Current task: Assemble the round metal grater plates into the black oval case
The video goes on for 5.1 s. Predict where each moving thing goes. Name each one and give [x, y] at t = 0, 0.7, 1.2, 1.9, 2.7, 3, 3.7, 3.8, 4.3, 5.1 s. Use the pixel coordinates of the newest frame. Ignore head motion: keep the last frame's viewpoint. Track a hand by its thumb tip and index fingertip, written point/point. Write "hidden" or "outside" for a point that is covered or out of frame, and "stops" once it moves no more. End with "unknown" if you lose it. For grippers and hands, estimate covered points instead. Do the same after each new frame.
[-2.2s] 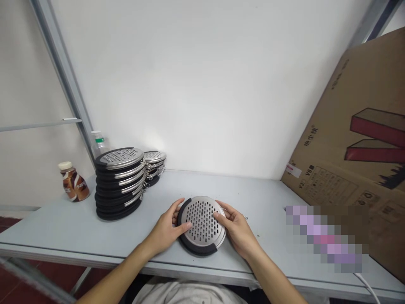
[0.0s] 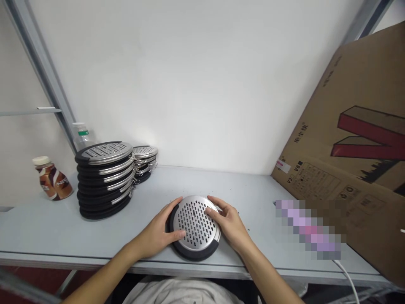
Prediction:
black oval case: [194, 231] [195, 218] [197, 227] [193, 226] [187, 228] [191, 235] [193, 235] [194, 234] [182, 235] [195, 229]
silver round grater plate: [196, 223] hidden hidden hidden [191, 219] [193, 222] [206, 207] [210, 196] [215, 183] [196, 197]
left hand: [184, 230]/[182, 198] [185, 231]/[188, 207] [187, 248]/[184, 201] [182, 223]/[180, 202] [196, 263]/[210, 236] [189, 235]/[184, 199] [191, 240]/[182, 197] [191, 237]/[183, 198] [175, 232]/[178, 211] [178, 194]/[188, 186]
right hand: [207, 208]/[206, 197] [219, 200]/[217, 191] [215, 202]/[214, 190] [209, 205]/[207, 190] [203, 211]/[203, 200] [204, 212]/[206, 199] [220, 195]/[219, 187] [222, 187]/[223, 181] [224, 177]/[225, 174] [198, 199]/[204, 180]

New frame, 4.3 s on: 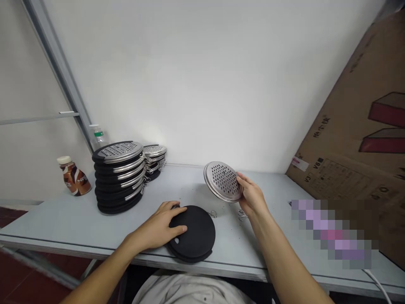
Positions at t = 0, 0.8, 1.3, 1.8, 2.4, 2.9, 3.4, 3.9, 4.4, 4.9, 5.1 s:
black oval case: [192, 232] [204, 227] stops
silver round grater plate: [225, 181] [205, 195] [215, 205] [215, 207] [219, 202] [223, 185] [210, 175] stops
gold-rimmed round grater plate: hidden hidden [208, 206] [208, 207] [189, 194] [180, 196] [189, 204] [194, 205] stops
left hand: [185, 228]/[188, 209] [187, 192]/[197, 184] [211, 219]/[210, 189] [212, 217]/[209, 186] [185, 185]/[193, 184] [174, 192]/[174, 188] [182, 196]/[182, 188] [186, 198]/[180, 182] [189, 202]/[183, 185] [186, 200]/[182, 184] [184, 199]/[180, 184]
right hand: [234, 176]/[235, 172] [207, 197]/[214, 178] [213, 210]/[216, 176] [213, 211]/[214, 177] [232, 186]/[225, 181] [235, 180]/[232, 174] [218, 182]/[222, 175] [203, 195]/[199, 188] [205, 191]/[201, 189] [208, 189]/[205, 183] [207, 196]/[203, 187]

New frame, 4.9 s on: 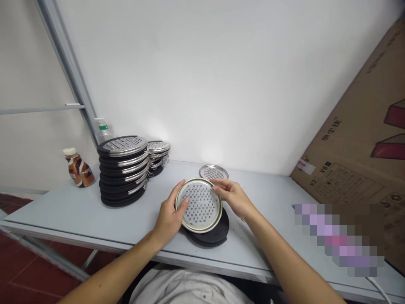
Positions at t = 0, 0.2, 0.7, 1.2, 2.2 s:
gold-rimmed round grater plate: [199, 205] [197, 203] [196, 202] [196, 203] [196, 187]
right hand: [212, 188]/[209, 181] [210, 194]/[207, 185] [212, 196]/[209, 187] [214, 196]/[206, 192] [208, 196]/[213, 169]

